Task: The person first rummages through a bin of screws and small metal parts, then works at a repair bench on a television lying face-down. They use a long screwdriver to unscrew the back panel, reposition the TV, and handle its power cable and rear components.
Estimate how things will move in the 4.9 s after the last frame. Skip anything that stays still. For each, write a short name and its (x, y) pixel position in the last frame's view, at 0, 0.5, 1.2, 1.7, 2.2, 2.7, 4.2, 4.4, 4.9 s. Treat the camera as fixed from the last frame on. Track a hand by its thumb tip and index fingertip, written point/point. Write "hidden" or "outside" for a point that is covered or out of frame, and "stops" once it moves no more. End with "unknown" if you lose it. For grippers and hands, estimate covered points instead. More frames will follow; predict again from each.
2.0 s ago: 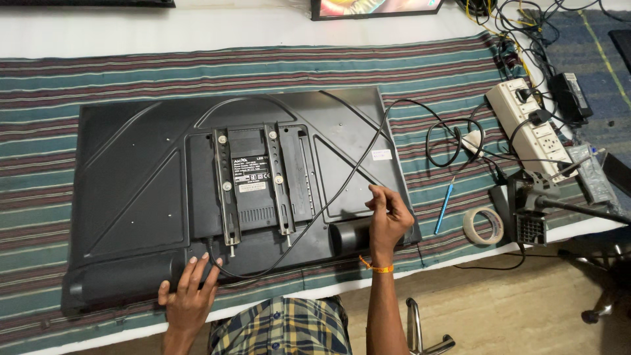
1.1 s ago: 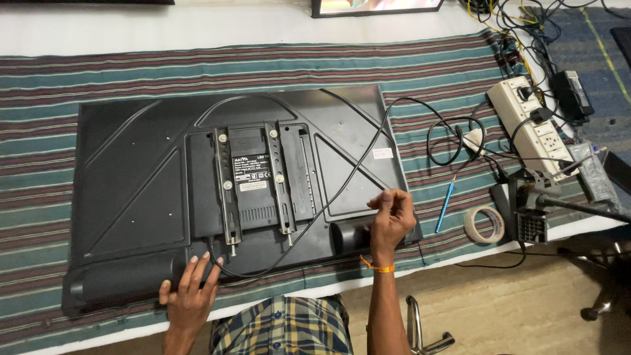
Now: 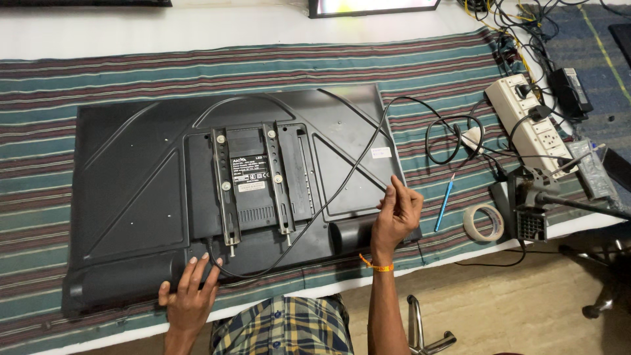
right hand: (389, 187)/(392, 177) (389, 188)/(391, 184) (389, 192)/(389, 200) (406, 197)/(399, 199) (404, 198)/(388, 212) (399, 193)/(384, 205) (395, 189)/(381, 199) stops

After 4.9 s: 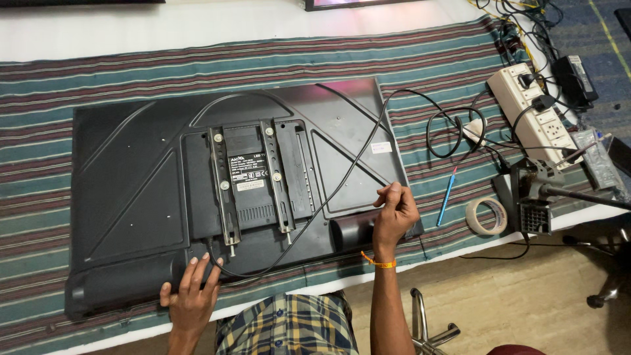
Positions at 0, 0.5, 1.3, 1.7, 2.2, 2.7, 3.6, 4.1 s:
right hand: (397, 184)/(382, 193) (394, 182)/(384, 181) (390, 181)/(391, 171) (388, 184)/(389, 172) (384, 182)/(390, 173) (389, 181)/(392, 171) (387, 182)/(389, 176) (388, 182)/(388, 181)

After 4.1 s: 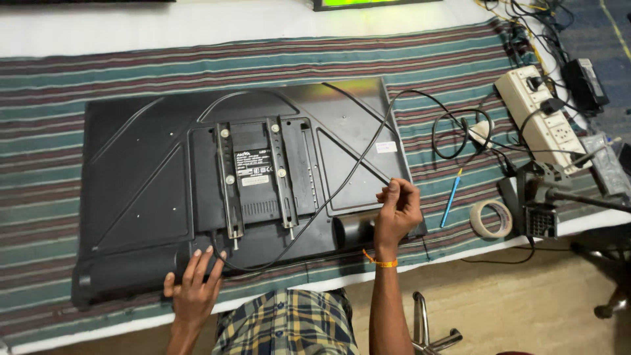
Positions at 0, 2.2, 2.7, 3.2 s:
black flat-screen television: (246, 184) hidden (240, 170) (229, 182)
right hand: (392, 181)/(392, 181) (317, 216)/(316, 207) (331, 257)/(326, 246) (316, 261)/(312, 252)

